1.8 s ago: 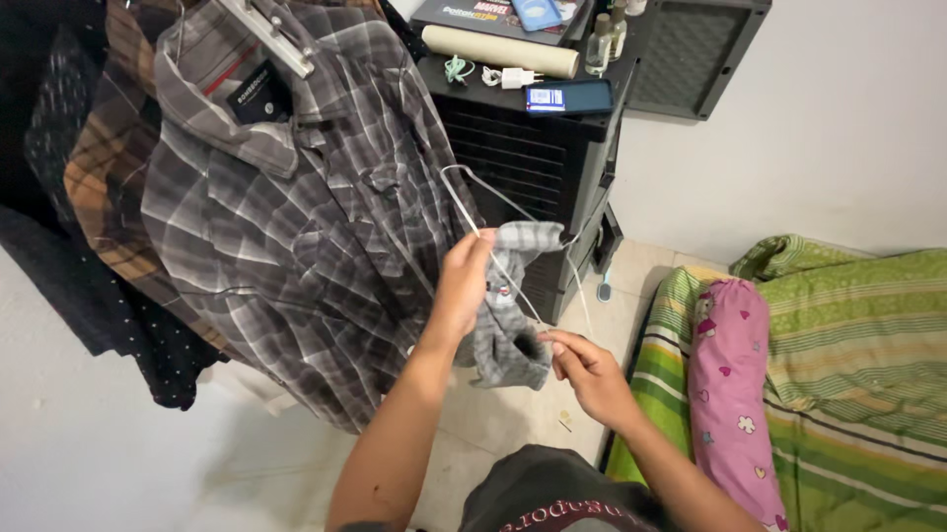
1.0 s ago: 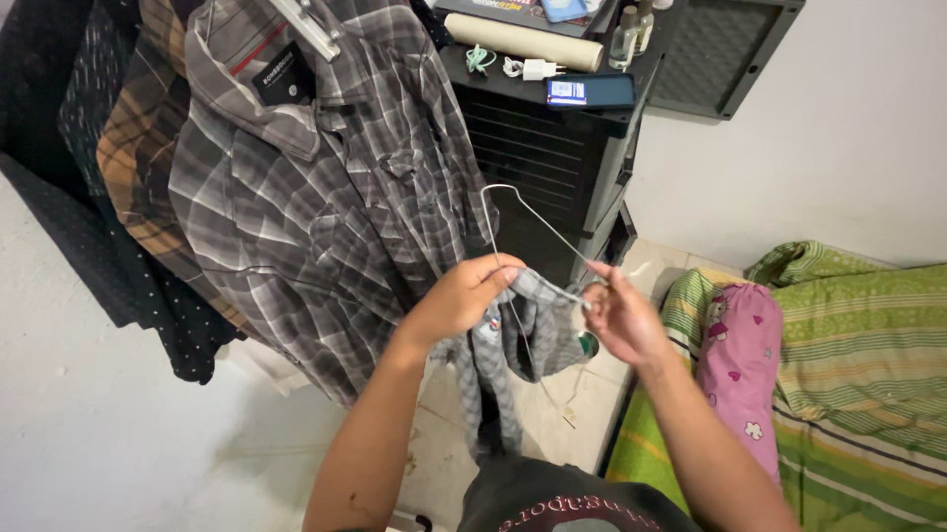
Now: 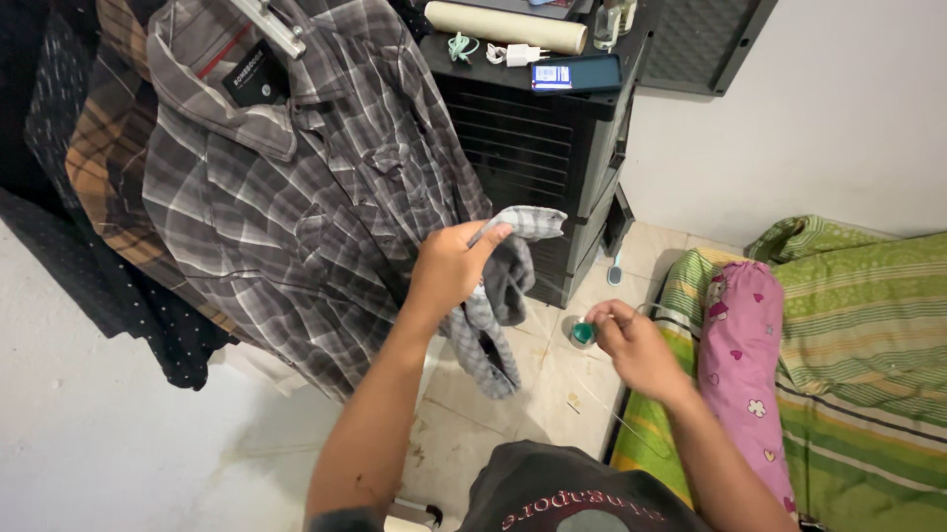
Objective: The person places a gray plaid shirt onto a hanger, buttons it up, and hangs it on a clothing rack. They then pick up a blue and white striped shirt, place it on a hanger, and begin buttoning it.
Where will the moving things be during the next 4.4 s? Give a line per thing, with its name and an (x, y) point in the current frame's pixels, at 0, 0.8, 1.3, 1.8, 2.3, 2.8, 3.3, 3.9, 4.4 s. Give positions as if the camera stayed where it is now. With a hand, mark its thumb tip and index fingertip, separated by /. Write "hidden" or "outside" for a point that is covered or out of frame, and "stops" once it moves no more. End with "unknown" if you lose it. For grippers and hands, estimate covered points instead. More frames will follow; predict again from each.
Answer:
light gray plaid shirt: (491, 303) (484, 304) (488, 309) (513, 280) (528, 253) (504, 331) (543, 312) (559, 260) (555, 259)
white wire hanger: (592, 340) (580, 344) (554, 331) (545, 313) (537, 292) (525, 266) (571, 244) (581, 223) (582, 210)
left hand: (504, 225)/(503, 236) (475, 212)/(474, 208) (492, 232)/(496, 225) (531, 308)/(528, 279) (522, 335)/(519, 316) (507, 309)/(498, 303) (479, 352)/(480, 326) (458, 251)/(466, 239) (491, 261)/(472, 230)
right hand: (597, 319)/(588, 325) (618, 341)/(607, 346) (566, 327)/(558, 332) (545, 289)/(539, 288) (532, 294)/(537, 269) (529, 283)/(527, 257) (589, 250)/(594, 239) (590, 208)/(611, 211) (578, 215)/(592, 212)

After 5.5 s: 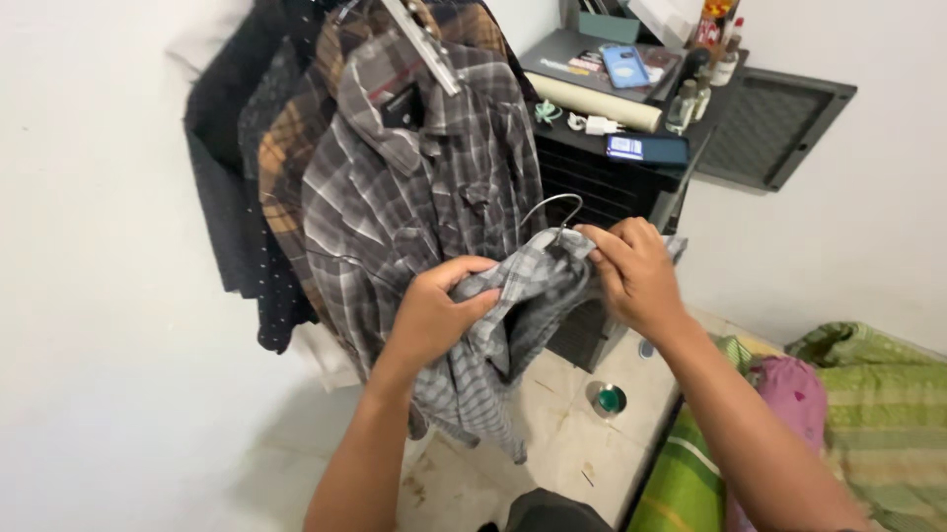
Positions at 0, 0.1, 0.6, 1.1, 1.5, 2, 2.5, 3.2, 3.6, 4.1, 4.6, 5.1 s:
light gray plaid shirt: (518, 318) (508, 309) (487, 286) (480, 267) (473, 265) (478, 261) (486, 270) (489, 258) (483, 265) (478, 257) (481, 262) (484, 250)
white wire hanger: (555, 248) (531, 223) (495, 164) (480, 166) stops
left hand: (496, 291)/(494, 264) (491, 279)/(482, 253) (474, 219)/(452, 190) (466, 263)/(446, 251) (462, 284)/(425, 271) (447, 283)/(434, 280) (464, 315)/(453, 310) (467, 315)/(451, 309) (465, 315)/(447, 310) (474, 310)/(470, 306) (483, 307)/(476, 298) (468, 252)/(433, 238)
right hand: (588, 247)/(579, 226) (566, 236)/(562, 218) (533, 169)/(530, 161) (512, 211)/(524, 163) (506, 239)/(513, 224) (521, 254)/(528, 260) (534, 229)/(535, 217) (517, 252)/(515, 238) (508, 260)/(501, 247) (506, 300)/(503, 288) (508, 299)/(501, 301) (495, 202)/(504, 181)

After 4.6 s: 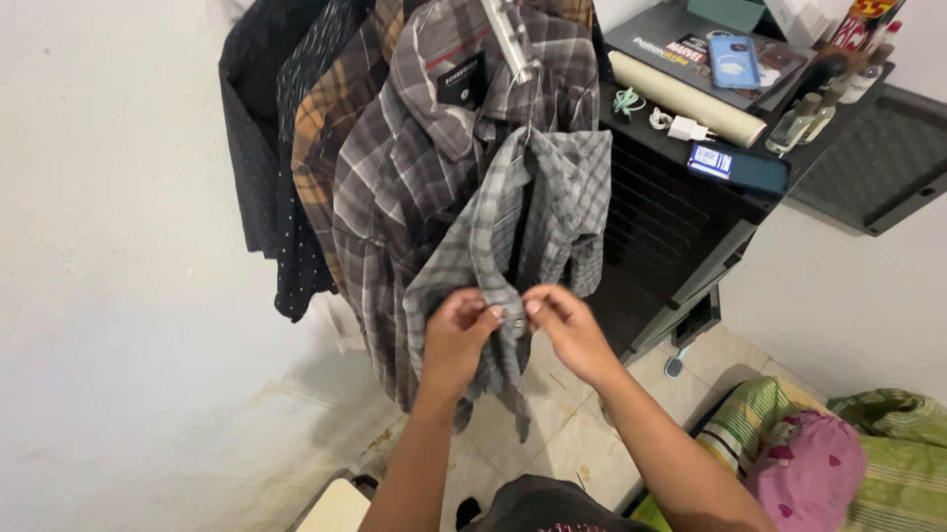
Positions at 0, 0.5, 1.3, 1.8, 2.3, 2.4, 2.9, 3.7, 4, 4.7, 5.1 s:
left hand: (499, 309)/(494, 296) (495, 252)/(459, 228) (530, 256)/(519, 242) (586, 251)/(559, 220) (543, 248)/(539, 239) (544, 250)/(541, 240) (563, 266)/(558, 250) (550, 255)/(544, 241) stops
right hand: (530, 306)/(522, 304) (542, 200)/(558, 178) (565, 244)/(580, 229) (568, 282)/(578, 242) (572, 266)/(578, 241) (572, 262)/(580, 244) (555, 268)/(573, 255) (564, 262)/(568, 248) (561, 262)/(567, 243) (562, 259)/(564, 226) (561, 249)/(563, 231)

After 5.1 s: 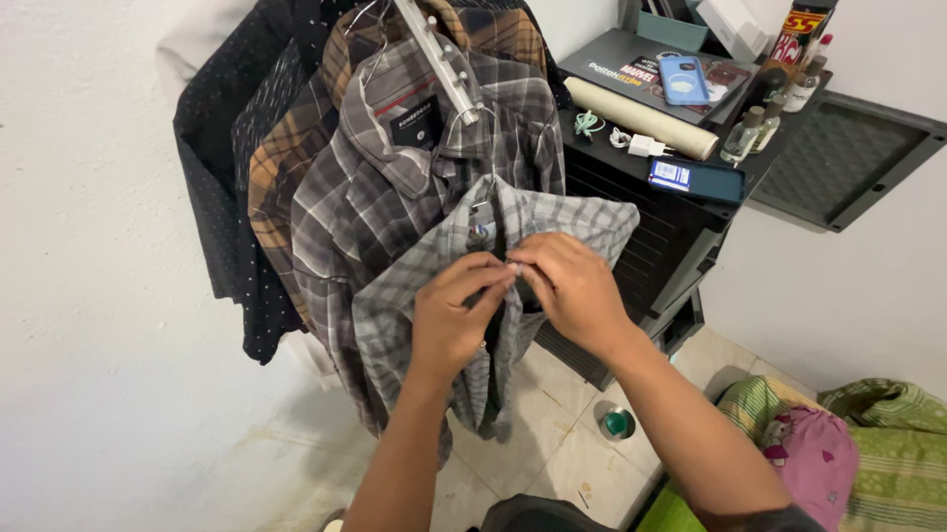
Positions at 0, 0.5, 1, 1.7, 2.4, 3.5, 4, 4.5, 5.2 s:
left hand: (508, 280)/(506, 269) (522, 279)/(515, 250) (534, 281)/(524, 256) (545, 293)/(534, 276) (539, 295)/(528, 279) (511, 308)/(519, 293) (483, 331)/(448, 318) (467, 309)/(459, 306) (486, 339)/(478, 317)
right hand: (516, 274)/(516, 257) (539, 269)/(531, 252) (545, 267)/(539, 251) (542, 280)/(548, 269) (549, 291)/(556, 284) (526, 319)/(524, 304) (528, 318)/(526, 325) (534, 327)/(531, 330) (539, 326)/(538, 308)

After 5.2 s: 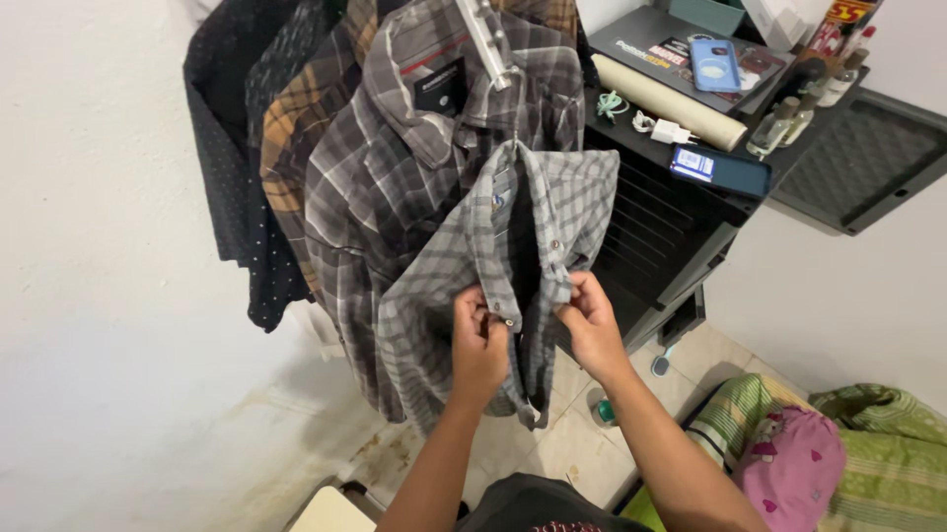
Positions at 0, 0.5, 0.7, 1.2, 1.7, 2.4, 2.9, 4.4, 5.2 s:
left hand: (503, 314)/(496, 291) (502, 329)/(490, 314) (504, 311)/(494, 305) (522, 293)/(507, 294) (526, 304)/(525, 297) (535, 293)/(532, 284) (532, 277)/(528, 278) (532, 279)/(530, 277) (541, 278)/(534, 269)
right hand: (556, 306)/(557, 288) (554, 290)/(552, 297) (551, 293)/(547, 306) (551, 307)/(545, 319) (555, 309)/(544, 318) (555, 288)/(571, 277) (556, 289)/(558, 283) (547, 281)/(541, 281) (545, 274)/(539, 274)

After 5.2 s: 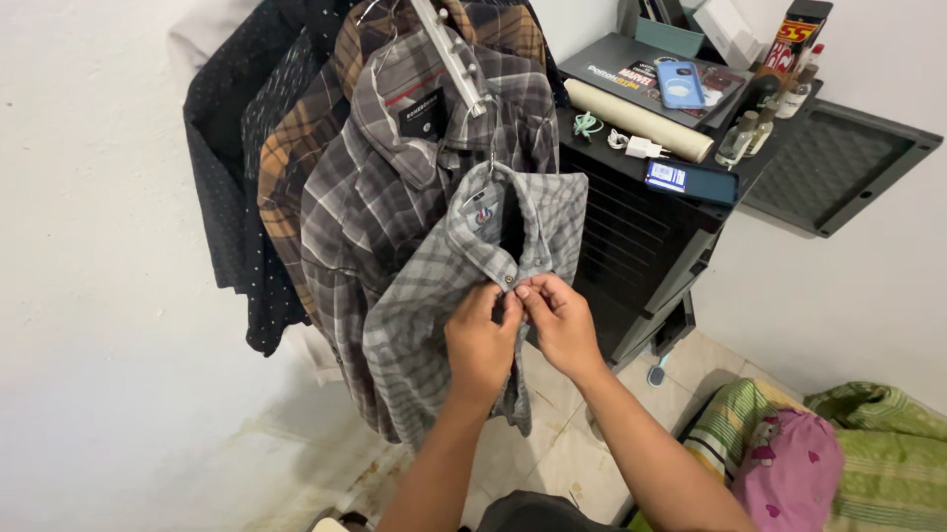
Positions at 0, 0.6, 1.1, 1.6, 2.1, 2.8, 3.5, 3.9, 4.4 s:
left hand: (514, 294)/(507, 286) (505, 292)/(496, 281) (504, 296)/(501, 286) (505, 309)/(500, 299) (499, 293)/(481, 288) (452, 300)/(444, 295) (493, 291)/(485, 271) (504, 304)/(488, 274) (491, 284)/(483, 277)
right hand: (521, 290)/(516, 291) (515, 295)/(518, 292) (519, 291)/(519, 289) (508, 331)/(515, 313) (505, 333)/(503, 325) (515, 276)/(510, 277) (516, 293)/(508, 286) (508, 297)/(511, 276) (504, 298)/(510, 286)

